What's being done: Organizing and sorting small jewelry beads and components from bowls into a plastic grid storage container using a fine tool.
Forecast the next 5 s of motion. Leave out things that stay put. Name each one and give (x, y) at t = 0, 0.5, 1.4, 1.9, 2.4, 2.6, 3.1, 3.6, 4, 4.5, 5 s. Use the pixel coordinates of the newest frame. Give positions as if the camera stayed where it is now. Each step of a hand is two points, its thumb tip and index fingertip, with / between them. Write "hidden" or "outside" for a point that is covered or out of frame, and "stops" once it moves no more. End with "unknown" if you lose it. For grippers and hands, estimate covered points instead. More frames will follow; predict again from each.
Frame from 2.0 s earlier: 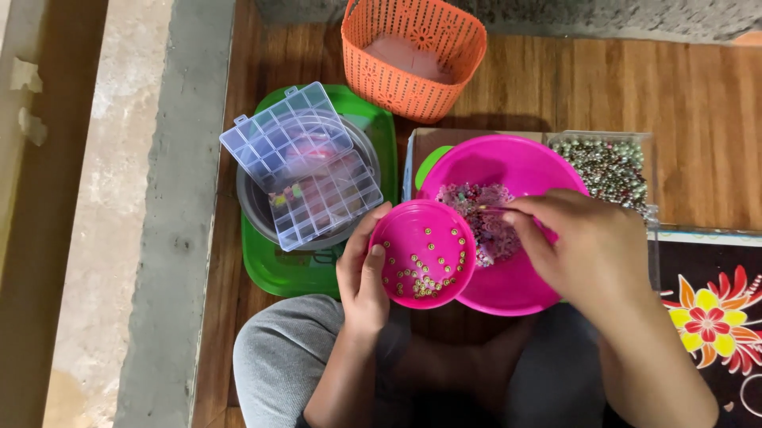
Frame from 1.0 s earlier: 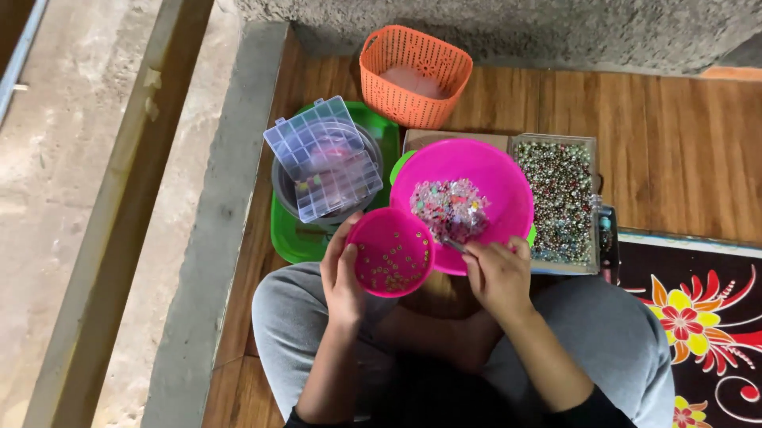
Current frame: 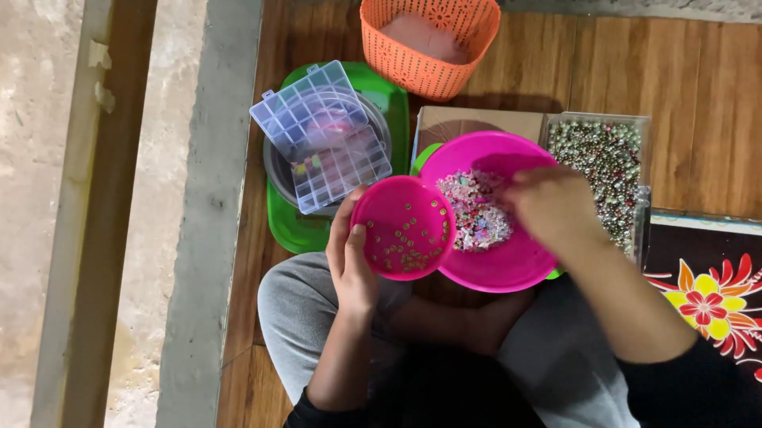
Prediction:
small pink bowl: (404, 228) (430, 197) (417, 204) (425, 201) (428, 212) (417, 209) (417, 211) (421, 212) (421, 212) (418, 214) (411, 215)
metal tweezers: (494, 196) (512, 202) (511, 182) (507, 196) (485, 215) (525, 189) (494, 196) (475, 215) (508, 237) (522, 226) (468, 238)
left hand: (362, 225)/(364, 191) (386, 209)/(380, 170) (367, 207)/(365, 171) (382, 209)/(375, 171) (384, 217)/(378, 180) (374, 215)/(368, 179) (372, 215)/(367, 178) (378, 215)/(373, 179) (378, 220)/(371, 183) (376, 224)/(367, 186) (366, 223)/(357, 186)
right hand: (507, 195)/(509, 202) (524, 212)/(526, 214) (530, 186)/(531, 188) (531, 208)/(516, 208) (508, 219)/(496, 225) (548, 199)/(539, 197) (518, 209)/(520, 214) (495, 224)/(496, 226) (520, 248)/(528, 252) (543, 235)/(549, 237) (488, 252)/(487, 256)

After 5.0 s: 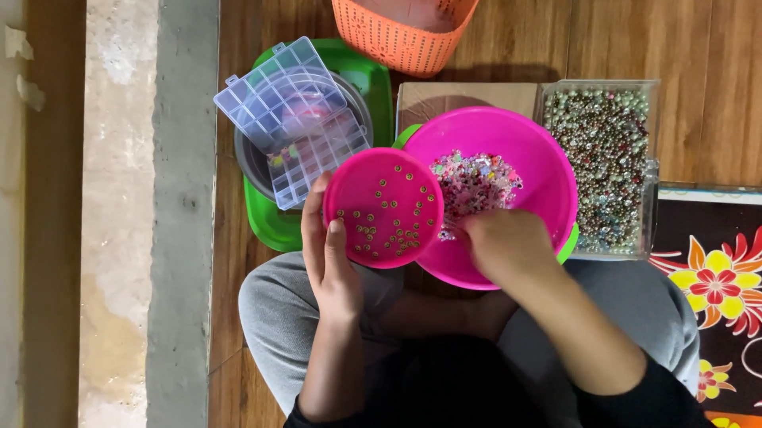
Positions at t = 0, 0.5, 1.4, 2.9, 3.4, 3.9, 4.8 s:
small pink bowl: (383, 208) (380, 205) (394, 213) (393, 223) (393, 222) (393, 222) (381, 236)
metal tweezers: (456, 222) (530, 202) (502, 173) (487, 141) (517, 170) (498, 180) (534, 245)
left hand: (334, 221)/(323, 181) (336, 220)/(327, 181) (344, 219)/(337, 180) (343, 232)/(338, 190) (349, 235)/(341, 192) (350, 235)/(343, 192) (337, 255)/(324, 209)
right hand: (477, 237)/(477, 240) (559, 206)/(569, 216) (524, 184)/(528, 201) (505, 149)/(502, 143) (538, 177)/(533, 175) (519, 187)/(521, 182) (563, 250)/(561, 239)

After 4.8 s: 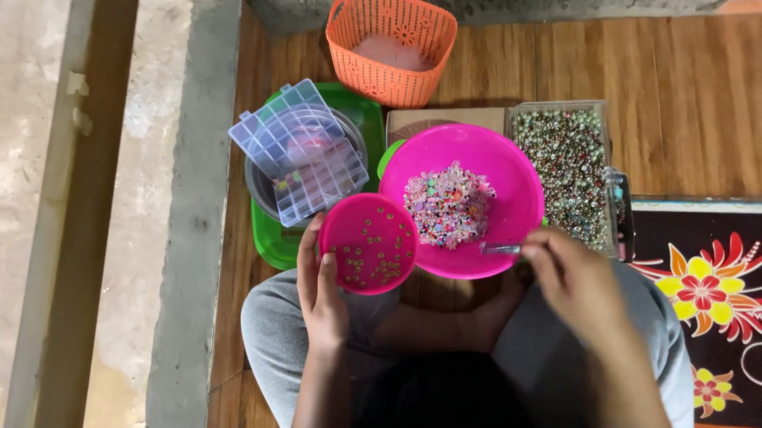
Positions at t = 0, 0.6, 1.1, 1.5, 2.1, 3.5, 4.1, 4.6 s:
small pink bowl: (368, 244) (370, 262) (461, 287) (492, 283) (541, 283) (592, 193) stops
large pink bowl with green handles: (461, 201) (459, 180) (469, 164) stops
metal tweezers: (502, 250) (447, 262) (542, 271) (558, 271) (609, 270) (639, 216) (364, 128) (360, 135)
clear plastic grid box with lid: (299, 152) (299, 152) (299, 152) (299, 152) (299, 152) (299, 152) (313, 137) (305, 140)
left hand: (330, 258)/(321, 221) (331, 273)/(319, 234) (418, 286)/(410, 252) (462, 294)/(454, 255) (501, 304)/(496, 253) (521, 268)/(502, 223) (301, 200)/(295, 199) (296, 209)/(294, 196)
right hand: (527, 252)/(524, 243) (464, 276)/(467, 263) (540, 294)/(530, 273) (531, 290)/(532, 291) (578, 290)/(583, 290) (618, 215)/(629, 228) (371, 155)/(378, 134) (369, 142)/(381, 138)

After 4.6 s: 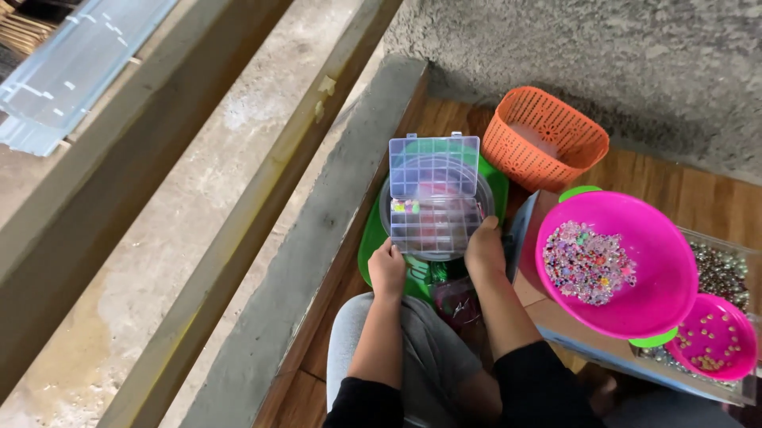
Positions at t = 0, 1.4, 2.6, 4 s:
metal tweezers: (481, 212) outside (693, 360) (726, 425)
clear plastic grid box with lid: (435, 196) outside (663, 259) (729, 400)
left hand: (396, 249)/(394, 238) outside (595, 346)/(599, 276) outside/(638, 396)
right hand: (492, 221)/(494, 222) outside (689, 362)/(702, 362) outside

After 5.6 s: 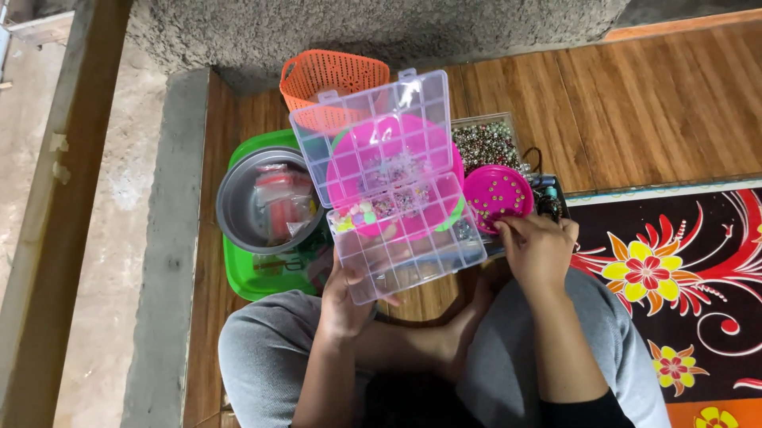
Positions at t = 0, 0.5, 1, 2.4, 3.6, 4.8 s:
metal tweezers: (495, 219) (477, 231) (516, 202) (441, 236) (484, 202) (486, 204)
clear plastic grid box with lid: (391, 191) (434, 226) (414, 219) (431, 225) (397, 216) (388, 212)
left hand: (360, 274)/(356, 222) (388, 301)/(395, 244) (373, 295)/(382, 242) (386, 299)/(389, 241) (360, 291)/(368, 241) (350, 286)/(367, 245)
right hand: (498, 222)/(503, 223) (486, 236)/(485, 231) (520, 215)/(528, 208) (447, 238)/(451, 235) (488, 206)/(492, 204) (492, 211)/(498, 208)

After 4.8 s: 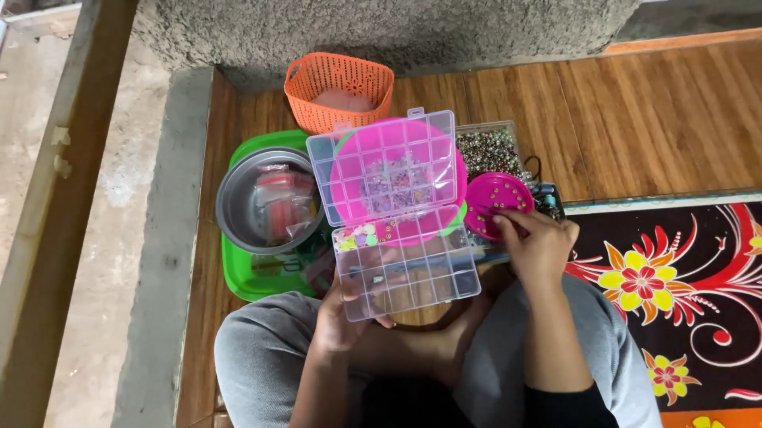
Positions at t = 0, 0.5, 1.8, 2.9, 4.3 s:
metal tweezers: (492, 210) (482, 213) (496, 202) (497, 224) (513, 217)
clear plastic grid box with lid: (395, 215) (400, 219) (412, 223) (407, 228) (417, 229)
left hand: (356, 288)/(373, 247) (362, 293)/(374, 250) (369, 299)/(366, 241) (364, 299)/(378, 257) (370, 306)/(376, 249)
right hand: (498, 218)/(503, 215) (489, 219)/(492, 218) (499, 204)/(504, 202) (505, 229)/(507, 226) (521, 226)/(524, 222)

